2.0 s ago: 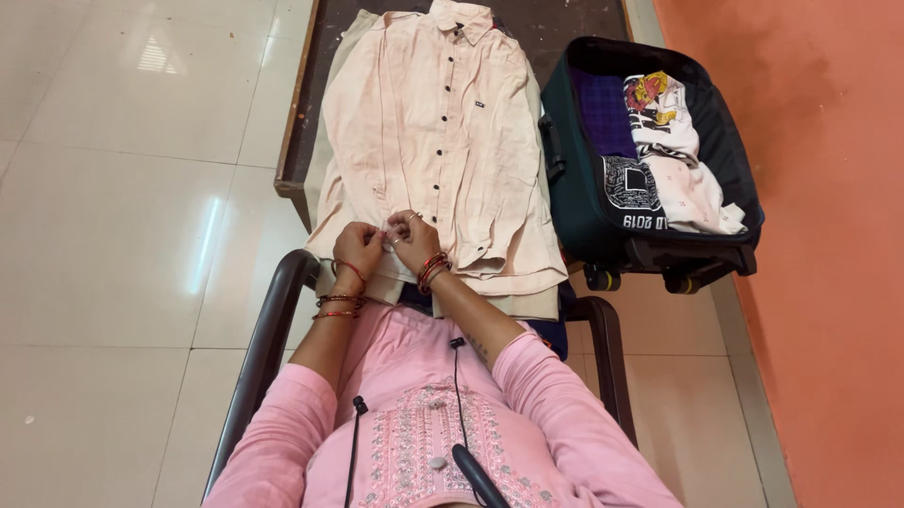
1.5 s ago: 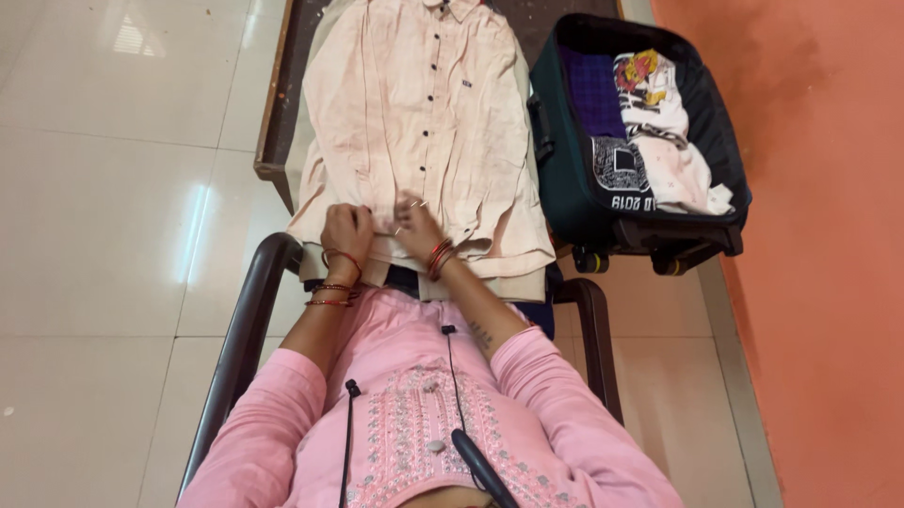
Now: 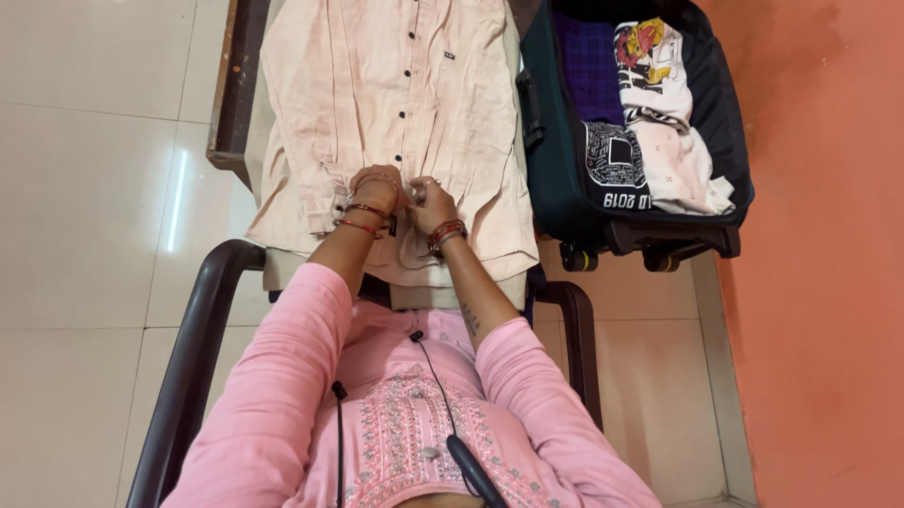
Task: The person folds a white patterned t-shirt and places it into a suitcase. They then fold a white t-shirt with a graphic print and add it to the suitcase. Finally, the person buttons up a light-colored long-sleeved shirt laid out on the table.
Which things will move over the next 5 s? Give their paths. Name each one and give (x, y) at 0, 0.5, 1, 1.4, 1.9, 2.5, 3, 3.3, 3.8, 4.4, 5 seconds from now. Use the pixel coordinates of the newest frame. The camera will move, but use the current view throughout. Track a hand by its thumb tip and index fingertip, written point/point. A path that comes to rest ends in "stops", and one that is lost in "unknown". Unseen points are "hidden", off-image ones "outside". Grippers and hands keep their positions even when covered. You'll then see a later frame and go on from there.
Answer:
pale peach long-sleeved button-up shirt: (397, 114) (402, 122) (400, 115) (401, 115) (403, 121) (403, 117) (397, 122) (414, 122) (398, 122) stops
left hand: (407, 202)/(388, 195) (407, 188)/(397, 197) (401, 192)/(392, 199) (400, 190)/(392, 199) (401, 197)/(394, 199) (398, 195)/(391, 203) (403, 233)/(392, 200) (396, 245)/(375, 185) (311, 215)/(274, 207) (321, 214)/(286, 195) (297, 174)/(272, 184)
right hand: (407, 207)/(414, 182) (412, 192)/(416, 180) (412, 198)/(413, 184) (412, 200)/(411, 184) (415, 206)/(415, 183) (411, 203)/(411, 186) (410, 246)/(420, 218) (472, 247)/(498, 215) (487, 238)/(538, 222) (491, 239)/(537, 209) (515, 215)/(523, 208)

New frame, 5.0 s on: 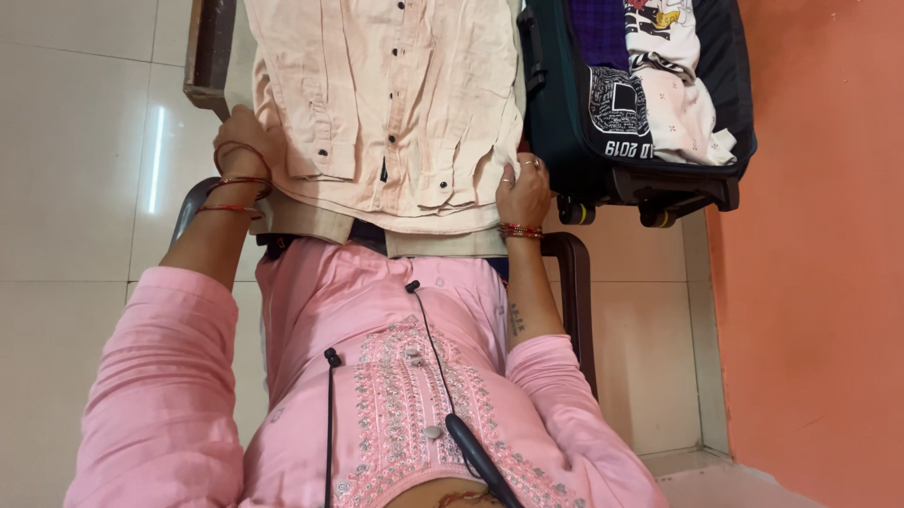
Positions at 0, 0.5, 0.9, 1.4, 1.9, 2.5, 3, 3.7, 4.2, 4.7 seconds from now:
pale peach long-sleeved button-up shirt: (390, 54) (399, 64) (406, 131) stops
left hand: (277, 115)/(251, 125) (292, 135)/(276, 91) (286, 248)/(283, 196) (409, 130)/(404, 121) (403, 184)/(393, 174) (408, 173)/(402, 191) (409, 166)/(407, 178) (406, 175)/(404, 185) (407, 178)/(395, 182) (401, 179)/(395, 183)
right hand: (509, 165)/(517, 158) (553, 155)/(563, 147) (547, 234)/(578, 182) (406, 177)/(424, 165) (418, 181)/(417, 159) (417, 175)/(415, 152) (415, 174)/(412, 153) (416, 182)/(410, 157) (404, 199)/(406, 165) (413, 183)/(414, 150)

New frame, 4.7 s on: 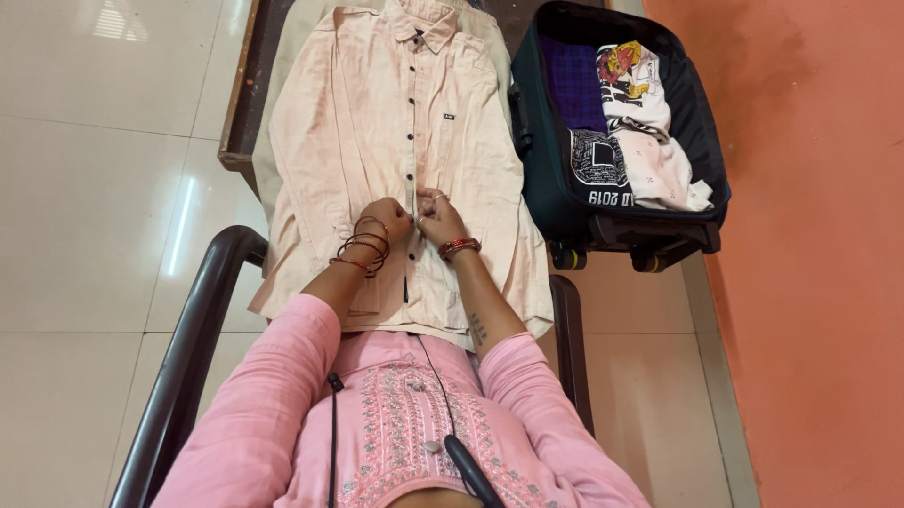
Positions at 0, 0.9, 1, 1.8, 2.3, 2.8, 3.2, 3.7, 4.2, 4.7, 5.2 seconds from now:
left hand: (407, 218)/(402, 222) (409, 215)/(404, 217) (409, 217)/(404, 218) (411, 206)/(406, 214) (417, 210)/(404, 221) (406, 217)/(403, 215) (410, 218)/(405, 219) (407, 219)/(401, 223) (414, 222)/(408, 226) (406, 204)/(397, 187) (416, 189)/(410, 189)
right hand: (418, 220)/(418, 193) (419, 224)/(417, 202) (419, 220)/(417, 199) (422, 217)/(418, 193) (419, 217)/(417, 197) (415, 217)/(417, 202) (420, 219)/(425, 197) (420, 221)/(422, 205) (428, 196)/(430, 187) (412, 183)/(426, 175) (425, 194)/(427, 185)

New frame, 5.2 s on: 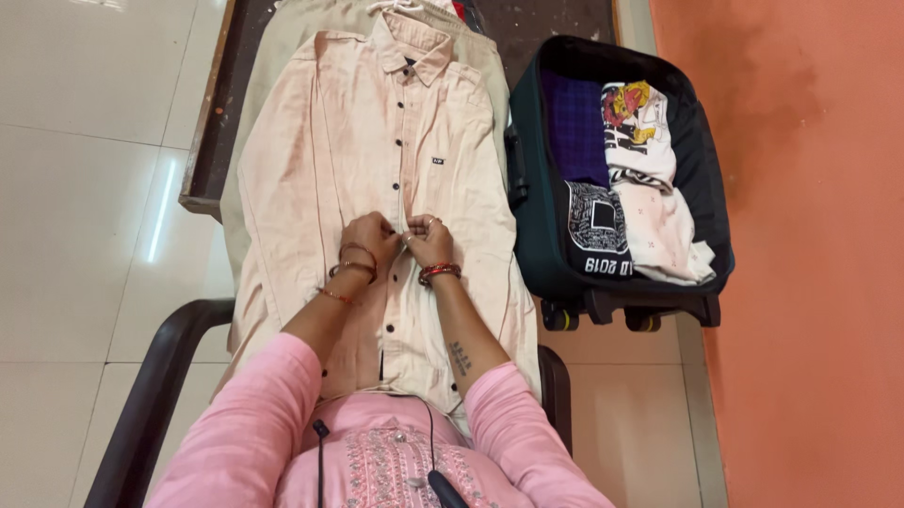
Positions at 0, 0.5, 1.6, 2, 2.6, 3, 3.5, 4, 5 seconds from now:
pale peach long-sleeved button-up shirt: (388, 231) (389, 235) (391, 239) (391, 239) (392, 250) stops
left hand: (396, 236)/(389, 235) (394, 234)/(389, 237) (398, 234)/(390, 237) (397, 232)/(392, 238) (388, 223)/(383, 212) (395, 206)/(392, 208) (397, 201)/(392, 207) (406, 202)/(396, 213) (402, 202)/(395, 205)
right hand: (406, 235)/(410, 224) (404, 240)/(406, 225) (401, 242)/(407, 226) (409, 236)/(411, 223) (403, 212)/(410, 195) (410, 211)/(412, 195) (407, 212)/(409, 191) (406, 210)/(411, 194) (408, 178)/(423, 168)

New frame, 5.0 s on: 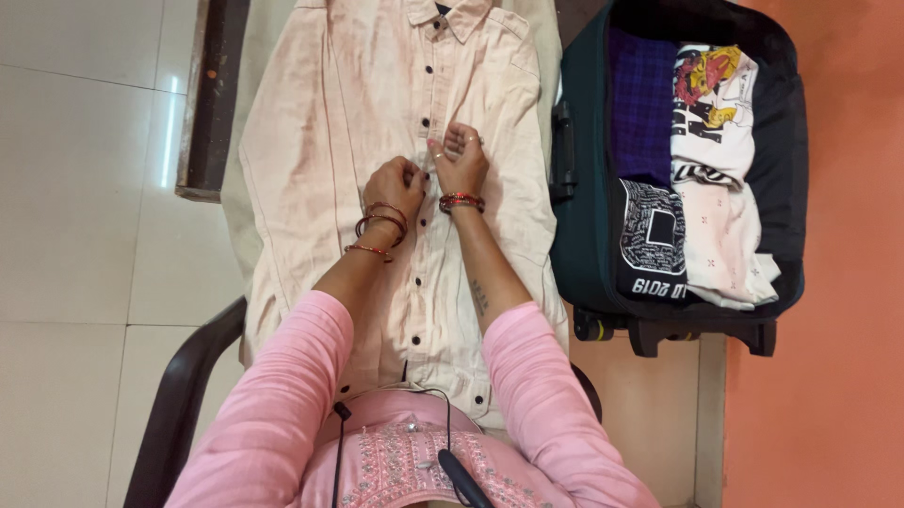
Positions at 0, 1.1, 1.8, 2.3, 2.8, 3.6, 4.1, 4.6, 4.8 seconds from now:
left hand: (423, 174)/(415, 175) (422, 120)/(418, 125) (424, 126)/(417, 131) (423, 127)/(418, 133) (423, 123)/(420, 127) (420, 128)/(416, 131) stops
right hand: (432, 141)/(451, 128) (435, 130)/(438, 114) (435, 132)/(442, 114) (438, 132)/(441, 113) (434, 132)/(440, 111) (432, 134)/(446, 112) stops

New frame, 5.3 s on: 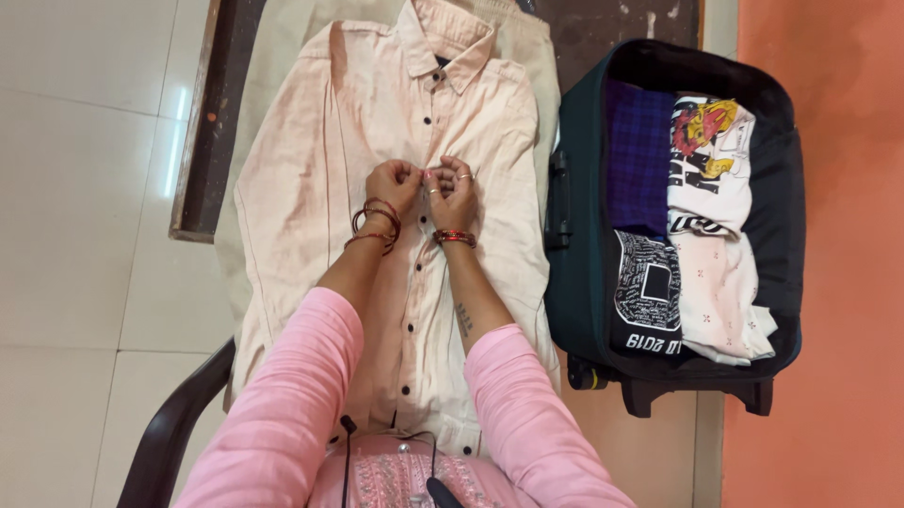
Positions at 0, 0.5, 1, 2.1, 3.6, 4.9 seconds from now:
left hand: (419, 169)/(415, 175) (422, 171)/(413, 178) (424, 108)/(417, 99) (426, 112)/(421, 117) (420, 101)/(417, 101) (432, 76)/(428, 75)
right hand: (429, 173)/(444, 159) (420, 136)/(448, 114) (437, 121)/(441, 106) (436, 129)/(437, 114) (447, 93)/(459, 69) (448, 85)/(459, 65)

